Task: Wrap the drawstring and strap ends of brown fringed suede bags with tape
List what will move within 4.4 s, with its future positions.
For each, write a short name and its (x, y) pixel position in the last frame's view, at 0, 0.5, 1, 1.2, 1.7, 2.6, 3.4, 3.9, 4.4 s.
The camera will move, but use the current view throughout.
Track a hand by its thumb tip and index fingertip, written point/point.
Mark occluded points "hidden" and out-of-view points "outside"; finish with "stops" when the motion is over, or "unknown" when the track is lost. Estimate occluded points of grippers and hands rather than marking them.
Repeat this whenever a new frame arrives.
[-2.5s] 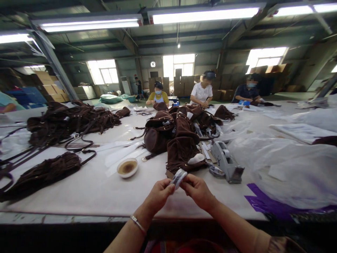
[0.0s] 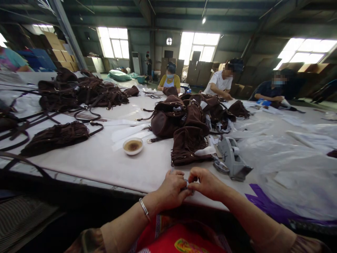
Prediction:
coiled strap in white wrapping: (187, 184) (186, 177) (188, 179) (191, 179) (195, 179) (190, 176) (186, 171) (188, 173) (191, 174)
right hand: (191, 185)/(190, 185) (190, 183)/(192, 188) (195, 189)/(187, 180) (202, 189)/(194, 179) (248, 158)/(247, 162) (223, 182)/(221, 186) (189, 179)/(194, 188) unknown

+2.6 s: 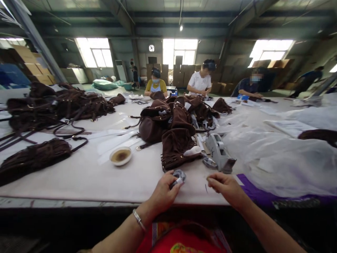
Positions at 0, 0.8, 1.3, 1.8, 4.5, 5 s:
right hand: (209, 178)/(209, 183) (178, 181)/(184, 189) unknown

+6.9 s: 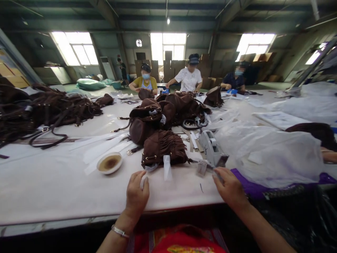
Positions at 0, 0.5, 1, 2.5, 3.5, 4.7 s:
strap in translucent wrapping: (210, 167) (209, 166) (205, 160) (194, 174) (198, 185) (189, 180)
left hand: (146, 180)/(147, 173) (187, 194)/(193, 188) (208, 180)/(210, 170) (190, 185)/(186, 189) (191, 188)/(191, 193) (188, 187)/(186, 192)
right hand: (215, 176)/(213, 171) (216, 177)/(215, 168) (219, 165)/(214, 160) (194, 194)/(195, 199) (198, 193)/(194, 188) (193, 189)/(185, 183)

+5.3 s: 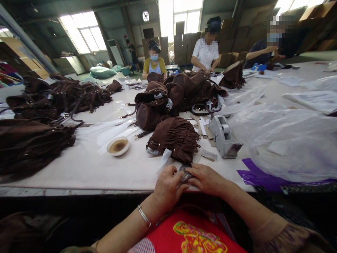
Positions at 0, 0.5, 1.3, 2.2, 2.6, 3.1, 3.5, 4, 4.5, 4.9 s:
strap in translucent wrapping: (185, 174) (183, 170) (184, 168) (182, 169) (180, 169) (182, 168) (182, 169) (182, 171) (186, 171) (187, 173)
left hand: (185, 183)/(185, 173) (183, 179)/(183, 182) (179, 174)/(180, 177) (181, 172)/(178, 177) (179, 174)/(180, 169) (180, 173)/(179, 175) (179, 170)/(179, 175) (182, 178)/(181, 176) (185, 172)/(181, 172) (183, 172)/(181, 173)
right hand: (188, 179)/(185, 175) (192, 170)/(191, 174) (192, 171)/(190, 174) (191, 174)/(190, 176) (185, 174)/(188, 174) (184, 172)/(187, 176) (184, 172)/(186, 175) (189, 177)/(185, 174) (195, 178)/(187, 166) (193, 176)/(189, 174)

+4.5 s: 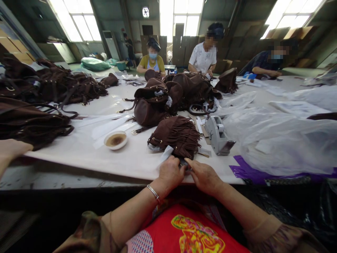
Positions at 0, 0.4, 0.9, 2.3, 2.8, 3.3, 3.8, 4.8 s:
strap in translucent wrapping: (184, 165) (185, 167) (185, 167) (178, 166) (178, 167) (174, 161) stops
small cardboard strip: hidden hidden hidden hidden hidden hidden (199, 120) (207, 147)
left hand: (184, 166)/(180, 166) (182, 166)/(179, 167) (184, 166)/(181, 166) (178, 173)/(177, 172) (179, 173)/(177, 171) (174, 165)/(175, 169) (172, 166)/(174, 168) (176, 166)/(176, 167)
right hand: (193, 171)/(185, 160) (191, 170)/(188, 168) (189, 169)/(187, 169) (186, 167)/(184, 162) (183, 171)/(180, 170) (198, 153)/(193, 151) (200, 128)/(198, 128) (210, 157)/(209, 158)

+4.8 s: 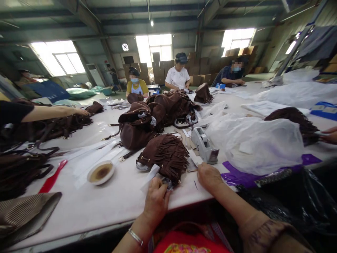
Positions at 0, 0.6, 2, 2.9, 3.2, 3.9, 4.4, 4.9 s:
strap in translucent wrapping: (166, 183) (170, 186) (174, 192) (168, 184) (167, 184) (168, 186) (165, 188) (162, 190)
small cardboard strip: (196, 160) (186, 194) (176, 183) (182, 191) (179, 194) (174, 196) (173, 201) (172, 206)
left hand: (168, 190)/(169, 190) (174, 180)/(172, 184) (174, 181)/(177, 187) (166, 174)/(170, 182) (167, 176)/(169, 185) (167, 187)/(168, 193) (165, 194)/(167, 192) (163, 195)/(163, 193)
right hand: (201, 171)/(201, 172) (192, 199)/(198, 210) (177, 191)/(176, 198) (187, 200)/(188, 213) (184, 202)/(190, 217) (173, 197)/(172, 201) (167, 195)/(165, 195) (163, 190)/(165, 187)

